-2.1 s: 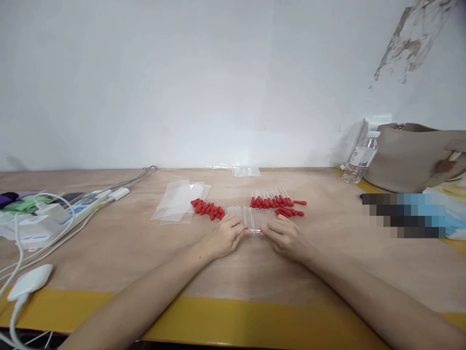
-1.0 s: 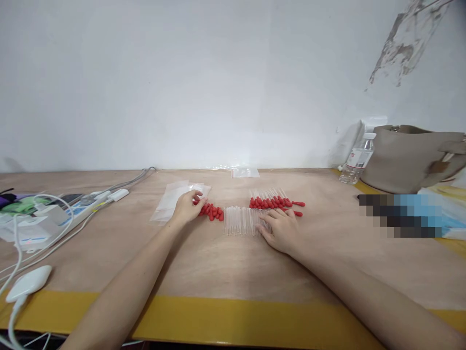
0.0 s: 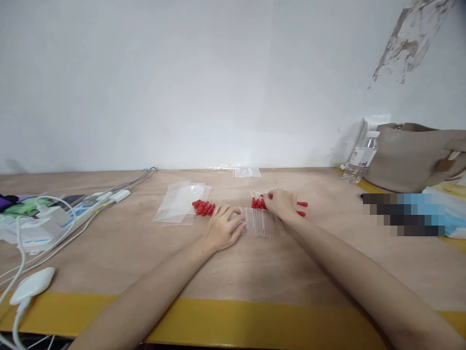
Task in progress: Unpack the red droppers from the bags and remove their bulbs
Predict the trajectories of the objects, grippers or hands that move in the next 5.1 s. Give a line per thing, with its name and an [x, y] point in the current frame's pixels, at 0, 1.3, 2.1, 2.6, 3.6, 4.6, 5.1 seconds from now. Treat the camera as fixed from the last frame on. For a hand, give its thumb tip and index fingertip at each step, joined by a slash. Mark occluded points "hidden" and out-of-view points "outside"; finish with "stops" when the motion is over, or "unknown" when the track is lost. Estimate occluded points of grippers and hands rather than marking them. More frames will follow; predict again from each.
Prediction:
clear glass dropper tube: [265, 195] [256, 230] [243, 207] [251, 218] hidden hidden hidden
red rubber bulb: [270, 197] [264, 230] [305, 199] [305, 203] hidden hidden hidden
clear glass dropper tube: hidden hidden hidden hidden [289, 190] [258, 232] [254, 228]
red rubber bulb: hidden hidden hidden hidden [292, 198] [266, 233] [273, 227]
left hand: [243, 223]/[243, 220] [251, 230]/[250, 233] [238, 215]/[245, 211] [253, 227]/[255, 224] [262, 238]/[255, 214] [255, 231]/[254, 231] [246, 228]/[244, 229]
right hand: [267, 194]/[269, 204] [269, 228]/[263, 228] [308, 200]/[303, 195] [303, 205]/[300, 206] [286, 191]/[290, 198] [265, 232]/[266, 232] [275, 228]/[274, 228]

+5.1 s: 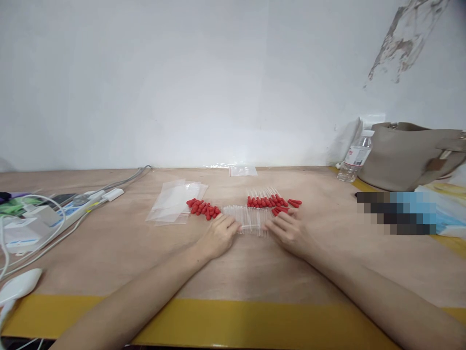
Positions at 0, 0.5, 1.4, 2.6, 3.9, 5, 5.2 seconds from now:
clear glass dropper tube: [248, 227] [238, 207] [241, 222] hidden hidden hidden hidden
red rubber bulb: [267, 227] [302, 193] [299, 196] hidden hidden hidden hidden
clear glass dropper tube: hidden hidden hidden [246, 229] [239, 207] hidden hidden
red rubber bulb: hidden hidden hidden [258, 228] [303, 203] hidden hidden
left hand: [239, 227]/[238, 228] [232, 213]/[238, 210] [250, 236]/[248, 218] [242, 227]/[249, 224] [236, 217]/[244, 212] [251, 234]/[252, 219] [252, 234]/[251, 217]
right hand: [269, 227]/[268, 227] [303, 196]/[300, 191] [292, 195]/[293, 198] [258, 231]/[259, 228] [299, 206]/[296, 201] [279, 196]/[284, 197] [280, 194]/[283, 198]

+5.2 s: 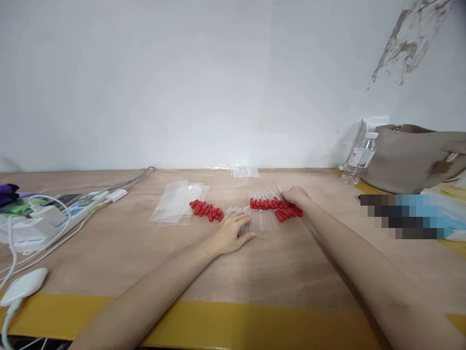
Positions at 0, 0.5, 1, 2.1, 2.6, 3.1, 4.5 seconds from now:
clear glass dropper tube: [280, 191] [275, 182] [255, 231] [240, 213] [254, 217] hidden hidden
red rubber bulb: [284, 200] [284, 190] [263, 232] [285, 203] [305, 199] [310, 196] hidden
left hand: [255, 235]/[253, 219] [249, 226]/[252, 209] [249, 230]/[251, 230] [237, 218]/[240, 216] [252, 220]/[258, 222] [259, 235]/[258, 226] [249, 232]/[253, 228]
right hand: [282, 196]/[286, 199] [276, 188]/[276, 191] [260, 231]/[261, 231] [287, 205]/[283, 204] [294, 199]/[297, 201] [299, 192]/[299, 196] [260, 235]/[258, 234]

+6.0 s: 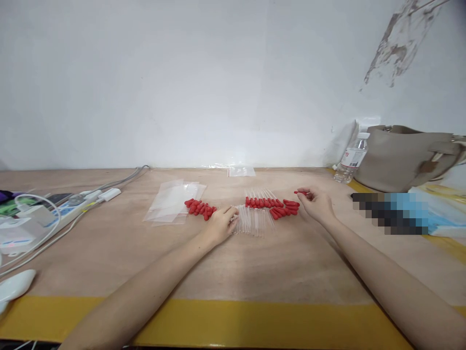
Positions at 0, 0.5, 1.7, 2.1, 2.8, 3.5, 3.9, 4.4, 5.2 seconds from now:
clear glass dropper tube: [237, 210] [239, 221] hidden hidden hidden hidden hidden hidden hidden
red rubber bulb: [300, 193] [291, 201] hidden hidden hidden hidden hidden hidden hidden
clear glass dropper tube: hidden hidden [273, 192] [267, 201] [250, 234] [249, 235] [235, 208] [256, 212] hidden
red rubber bulb: hidden hidden [277, 199] [273, 207] [258, 235] [261, 235] [291, 195] [295, 197] [296, 196]
left hand: [238, 218]/[239, 217] [247, 237]/[244, 216] [245, 240]/[245, 218] [245, 236]/[244, 211] [246, 235]/[245, 234] [242, 236]/[242, 236] [230, 215]/[237, 212] [255, 221]/[256, 226] [243, 234]/[247, 226]
right hand: [299, 194]/[298, 192] [294, 200]/[293, 198] [273, 196]/[277, 196] unknown

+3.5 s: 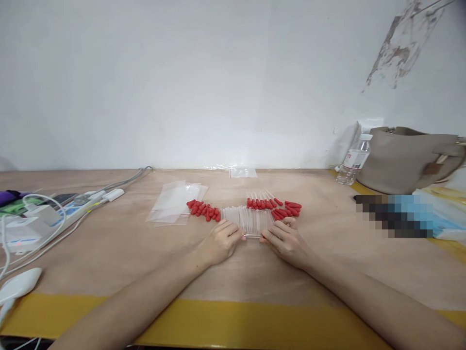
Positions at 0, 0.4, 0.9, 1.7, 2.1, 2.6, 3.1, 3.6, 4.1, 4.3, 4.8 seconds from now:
clear glass dropper tube: [251, 236] [237, 208] [258, 212] hidden hidden hidden hidden hidden hidden hidden hidden
red rubber bulb: [263, 236] [293, 196] [297, 198] [298, 197] hidden hidden hidden hidden hidden hidden hidden
clear glass dropper tube: hidden hidden hidden hidden hidden [255, 211] [253, 235] [253, 238] [245, 228] [237, 212] [255, 213]
red rubber bulb: hidden hidden hidden hidden hidden [268, 212] [262, 236] [263, 238] [275, 225] [288, 203] [296, 193]
left hand: [244, 237]/[244, 237] [232, 216]/[239, 213] [257, 222]/[258, 227] [244, 235]/[249, 226] [246, 236]/[250, 229] [243, 231]/[252, 220] [249, 237]/[248, 236] [247, 239]/[245, 239] [237, 231]/[238, 229] [232, 220]/[238, 215] [254, 219]/[255, 224]
right hand: [265, 238]/[263, 237] [292, 199]/[287, 199] [295, 198]/[297, 199] [293, 194]/[292, 197] unknown

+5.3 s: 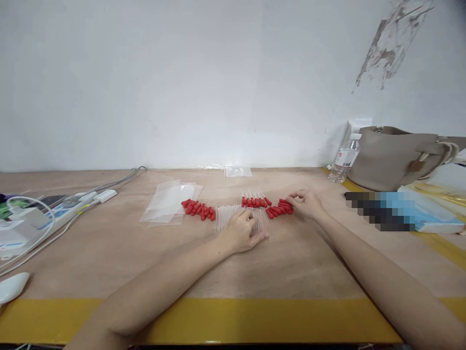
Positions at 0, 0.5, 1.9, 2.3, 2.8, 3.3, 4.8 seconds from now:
clear glass dropper tube: hidden [265, 194] [243, 237] [244, 239] [244, 234] [214, 208] [218, 219]
red rubber bulb: hidden [269, 201] [251, 238] [252, 239] [256, 233] [289, 195] hidden
left hand: [268, 236]/[257, 227] [238, 234]/[241, 223] [238, 239]/[238, 237] [238, 240]/[236, 241] [230, 233]/[231, 234] [211, 213]/[214, 215] [222, 224]/[223, 219]
right hand: [288, 197]/[288, 198] [270, 196]/[273, 199] [251, 243]/[247, 240] [254, 243]/[250, 241] [264, 235]/[256, 231] [290, 200]/[286, 193] [266, 199]/[268, 199]

